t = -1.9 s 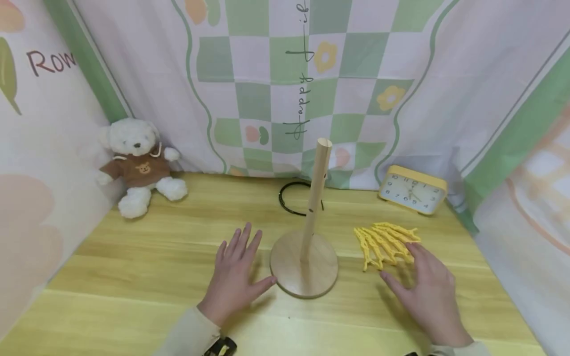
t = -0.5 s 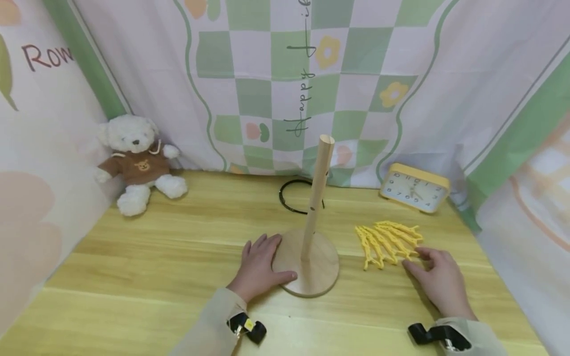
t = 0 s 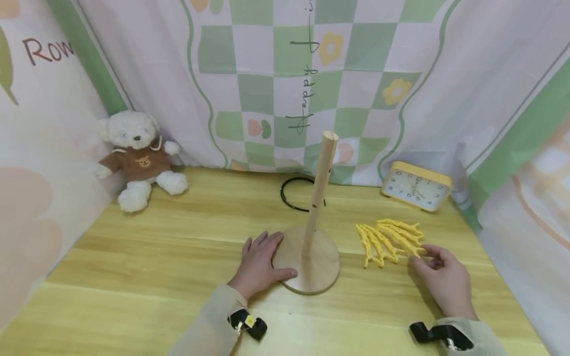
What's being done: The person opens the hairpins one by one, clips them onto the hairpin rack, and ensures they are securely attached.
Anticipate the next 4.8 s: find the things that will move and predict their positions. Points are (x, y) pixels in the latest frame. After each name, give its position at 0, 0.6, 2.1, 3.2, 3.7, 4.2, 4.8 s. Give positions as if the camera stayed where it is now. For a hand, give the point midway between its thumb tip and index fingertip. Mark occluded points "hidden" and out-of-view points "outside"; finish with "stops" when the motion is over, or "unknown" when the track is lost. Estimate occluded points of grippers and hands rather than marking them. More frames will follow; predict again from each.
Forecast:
yellow hair clip: (399, 238) (378, 242) (331, 258) (326, 258) (325, 258) (320, 256) (321, 256)
right hand: (428, 251) (406, 255) (361, 270) (354, 265) (352, 264) stops

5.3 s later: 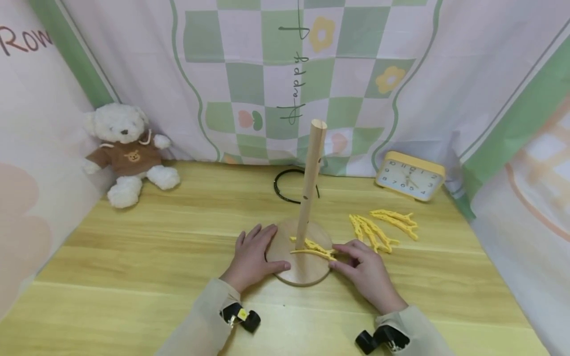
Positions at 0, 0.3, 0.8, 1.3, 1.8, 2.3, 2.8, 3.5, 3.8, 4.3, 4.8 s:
yellow hair clip: (395, 222) (395, 222) (395, 222) (395, 222) (395, 222) (395, 222) (395, 222) (390, 224) (387, 220) (363, 226) (336, 240)
right hand: (342, 255) (341, 255) (333, 255) (331, 254) (357, 243) (391, 229) (412, 224) (419, 230) (417, 228) (392, 236) (365, 249)

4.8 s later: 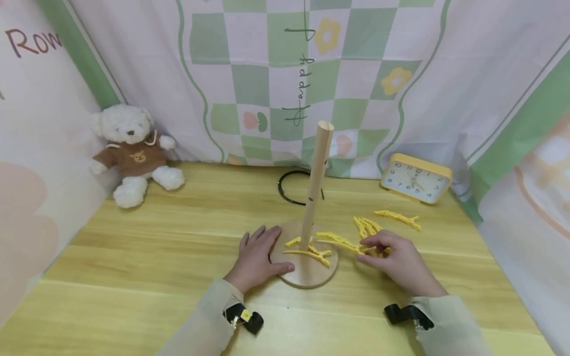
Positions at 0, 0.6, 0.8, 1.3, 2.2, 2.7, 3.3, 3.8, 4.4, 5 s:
yellow hair clip: (341, 242) (326, 247) (322, 246) (316, 245) (309, 245) stops
right hand: (370, 251) (355, 255) (351, 255) (346, 253) (337, 250) (359, 238) (410, 219) (432, 220) (426, 227) (426, 225)

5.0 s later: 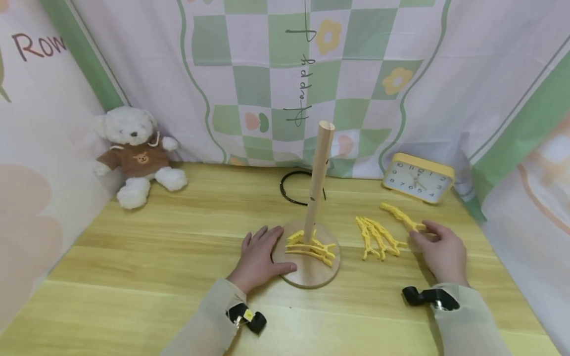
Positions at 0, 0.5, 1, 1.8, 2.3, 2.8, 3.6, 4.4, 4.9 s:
yellow hair clip: (402, 216) (376, 218) (357, 225) (333, 238) (331, 239) (324, 238) (314, 239) stops
yellow hair clip: (376, 236) (376, 236) (376, 236) (376, 236) (376, 236) (376, 236) (376, 236) (370, 229) (367, 225)
right hand: (428, 225) (405, 228) (385, 239) (363, 248) (358, 249) (353, 247) (342, 243) (352, 242) (377, 236)

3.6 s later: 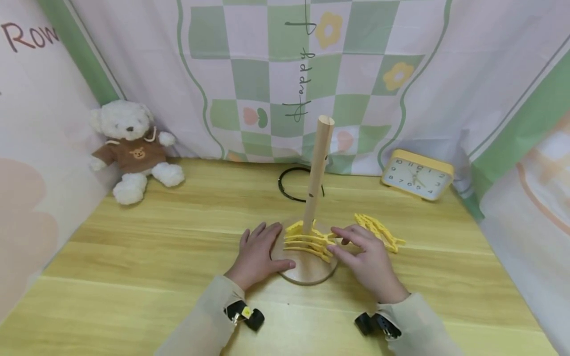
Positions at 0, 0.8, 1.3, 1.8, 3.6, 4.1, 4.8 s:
yellow hair clip: (382, 228) (382, 228) (382, 228) (390, 224) (367, 219) (345, 225) (332, 229)
right hand: (341, 240) (351, 239) (376, 233) (407, 227) (395, 228) (378, 240) (360, 241)

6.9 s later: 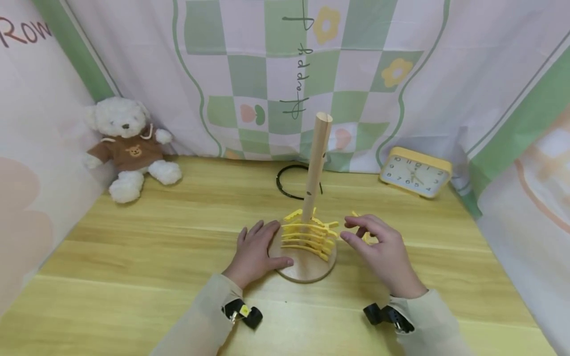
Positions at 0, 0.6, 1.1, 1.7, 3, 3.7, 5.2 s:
yellow hair clip: (374, 223) (374, 223) (374, 223) (387, 226) (354, 212) (340, 215) (311, 215)
yellow hair clip: hidden (360, 221) (373, 226) (379, 233) (379, 233) (379, 233) hidden
right hand: (355, 228) (369, 235) (392, 228) (414, 230) (383, 229) (365, 229) (343, 219)

